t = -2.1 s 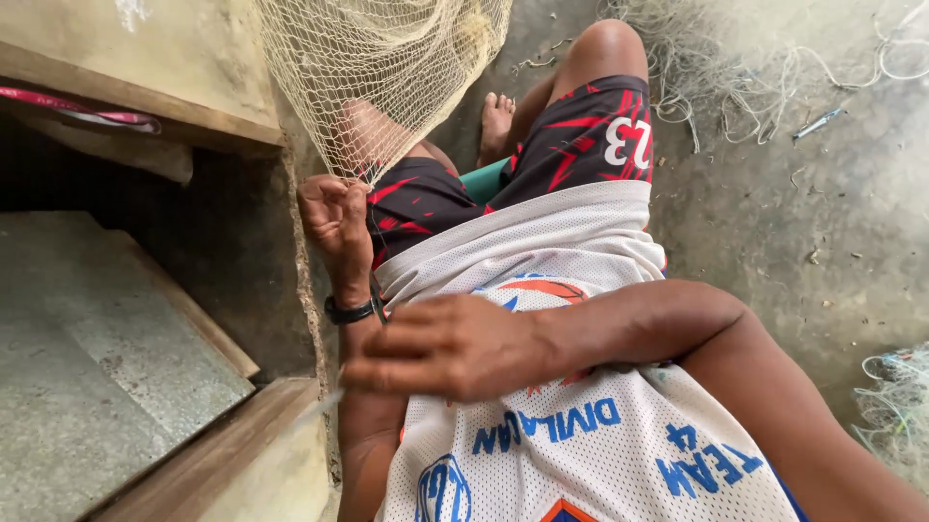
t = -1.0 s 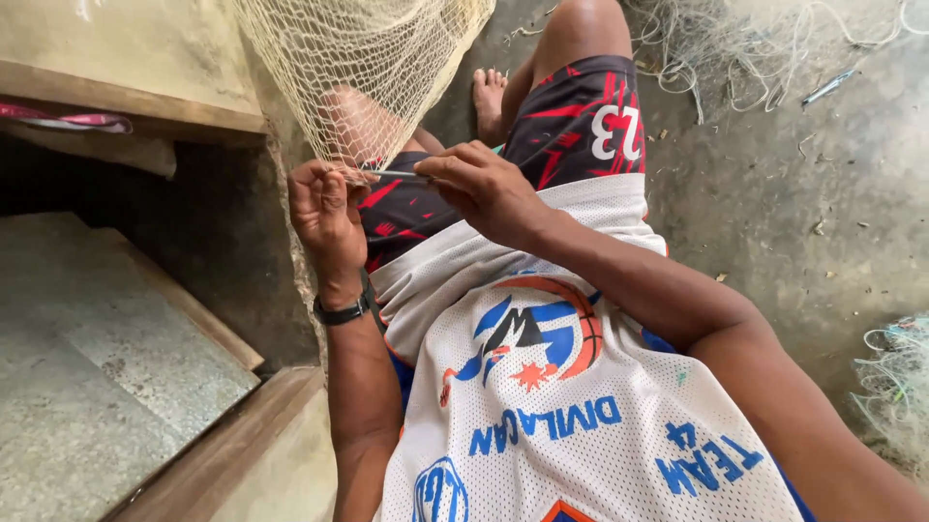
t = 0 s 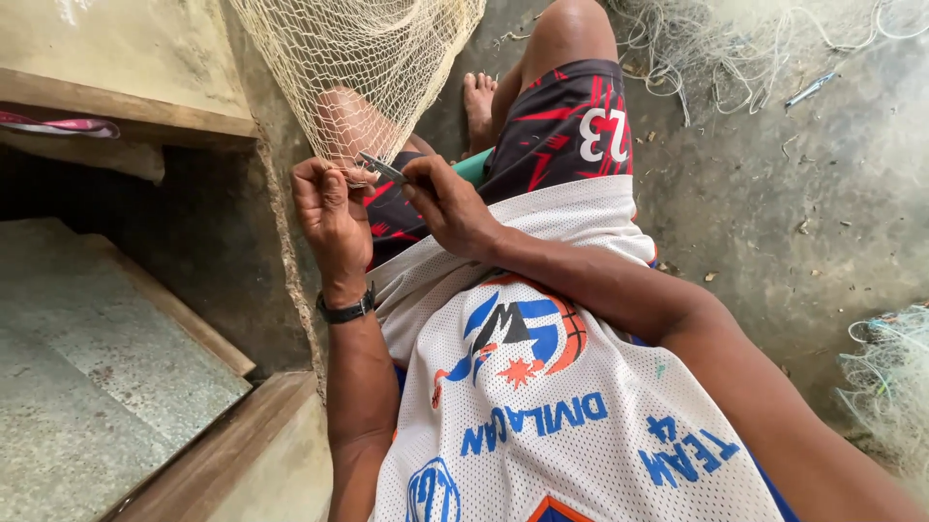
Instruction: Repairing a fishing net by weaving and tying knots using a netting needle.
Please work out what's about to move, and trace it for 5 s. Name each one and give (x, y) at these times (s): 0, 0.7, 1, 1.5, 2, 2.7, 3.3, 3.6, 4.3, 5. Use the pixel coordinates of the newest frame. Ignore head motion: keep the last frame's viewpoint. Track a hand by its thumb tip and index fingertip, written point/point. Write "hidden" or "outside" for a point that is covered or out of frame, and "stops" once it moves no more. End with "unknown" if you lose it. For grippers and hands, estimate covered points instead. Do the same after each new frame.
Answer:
cream fishing net: (354, 61) (369, 62) (361, 67) (353, 86) (366, 87) (365, 78) (368, 82) (366, 84) (367, 87) (373, 89)
gray netting needle: (395, 174) (380, 159) (384, 139) (415, 92) (339, 299) (389, 264) (384, 261) (383, 256) (382, 254) (382, 239)
left hand: (331, 170)/(332, 169) (341, 171)/(345, 174) (340, 175)/(342, 178) (345, 179)/(346, 177) (364, 173)/(367, 181) (352, 177)/(361, 183) stops
right hand: (407, 189)/(403, 171) (377, 170)/(372, 152) (394, 146)/(382, 129) (471, 43)/(450, 58) (331, 246)/(316, 260) (384, 228)/(371, 238) (379, 226)/(371, 238) (380, 221)/(371, 233) (382, 221)/(373, 233) (387, 213)/(376, 219)

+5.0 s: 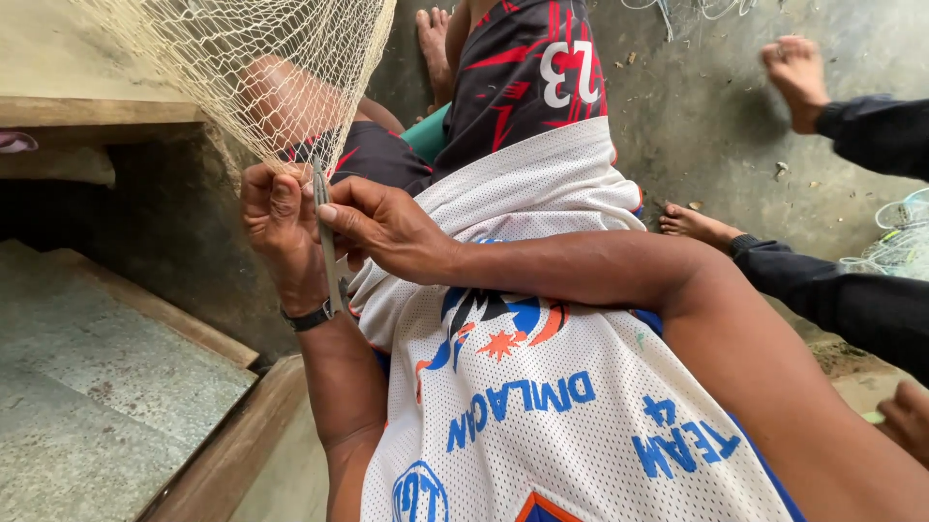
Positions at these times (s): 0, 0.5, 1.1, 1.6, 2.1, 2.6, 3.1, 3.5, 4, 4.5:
cream fishing net: (279, 61) (273, 67) (277, 77) (280, 86) (293, 87) (294, 85) (303, 90) (307, 85) (295, 71) (288, 63)
gray netting needle: (327, 236) (354, 180) (357, 185) (421, 112) (416, 129) (419, 188) (427, 181) (416, 225) (366, 268) (345, 280)
left hand: (279, 172)/(289, 176) (290, 172)/(296, 176) (297, 181)/(297, 179) (300, 189)/(278, 171) (313, 177)/(289, 166) (323, 175)/(293, 162) (344, 184)/(307, 168) (342, 180)/(306, 169) (334, 160)/(310, 167) (319, 164)/(309, 169)
right hand: (326, 207)/(317, 214) (351, 179)/(362, 132) (355, 197)/(335, 178) (422, 149)/(408, 121) (400, 162)/(398, 140) (400, 210)/(406, 212) (407, 207)/(412, 218) (396, 242)/(395, 251) (355, 278)/(339, 268) (345, 290)/(327, 274)

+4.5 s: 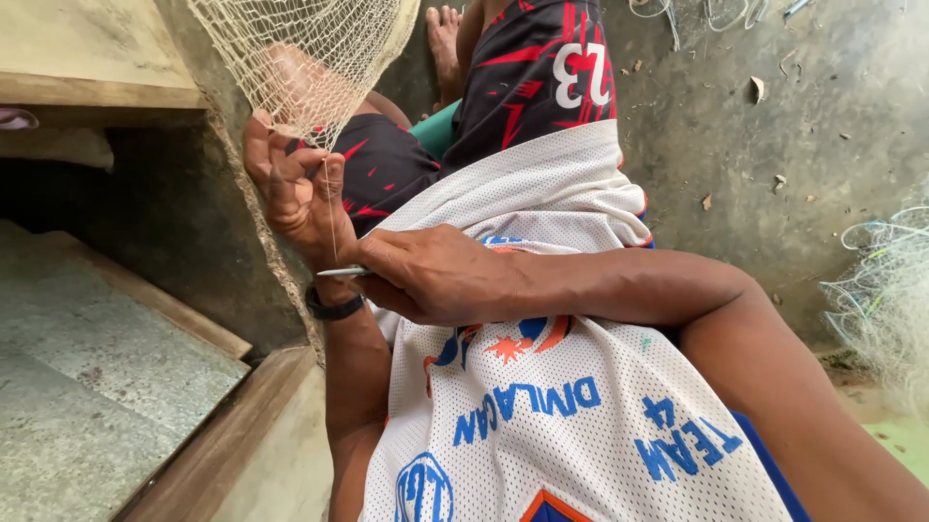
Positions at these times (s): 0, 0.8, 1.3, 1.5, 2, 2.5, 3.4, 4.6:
cream fishing net: (308, 52) (303, 53) (297, 47) (316, 45) (317, 44) (324, 49) (318, 44) (331, 36)
gray netting needle: (357, 271) (310, 294) (324, 288) (336, 285) (338, 289) (363, 254) (360, 277) (352, 292)
left hand: (334, 155)/(323, 159) (317, 168)/(307, 162) (315, 168)/(306, 165) (336, 168)/(324, 156) (343, 170)/(330, 158) (344, 175)/(334, 165) (355, 178)/(344, 171) (350, 164)/(346, 161)
right hand: (357, 282)/(340, 265) (325, 299)/(315, 274) (330, 295)/(338, 277) (351, 286)/(351, 276) (354, 288)/(352, 279) (361, 269)/(352, 254) (369, 284)/(325, 255) (388, 290)/(340, 256)

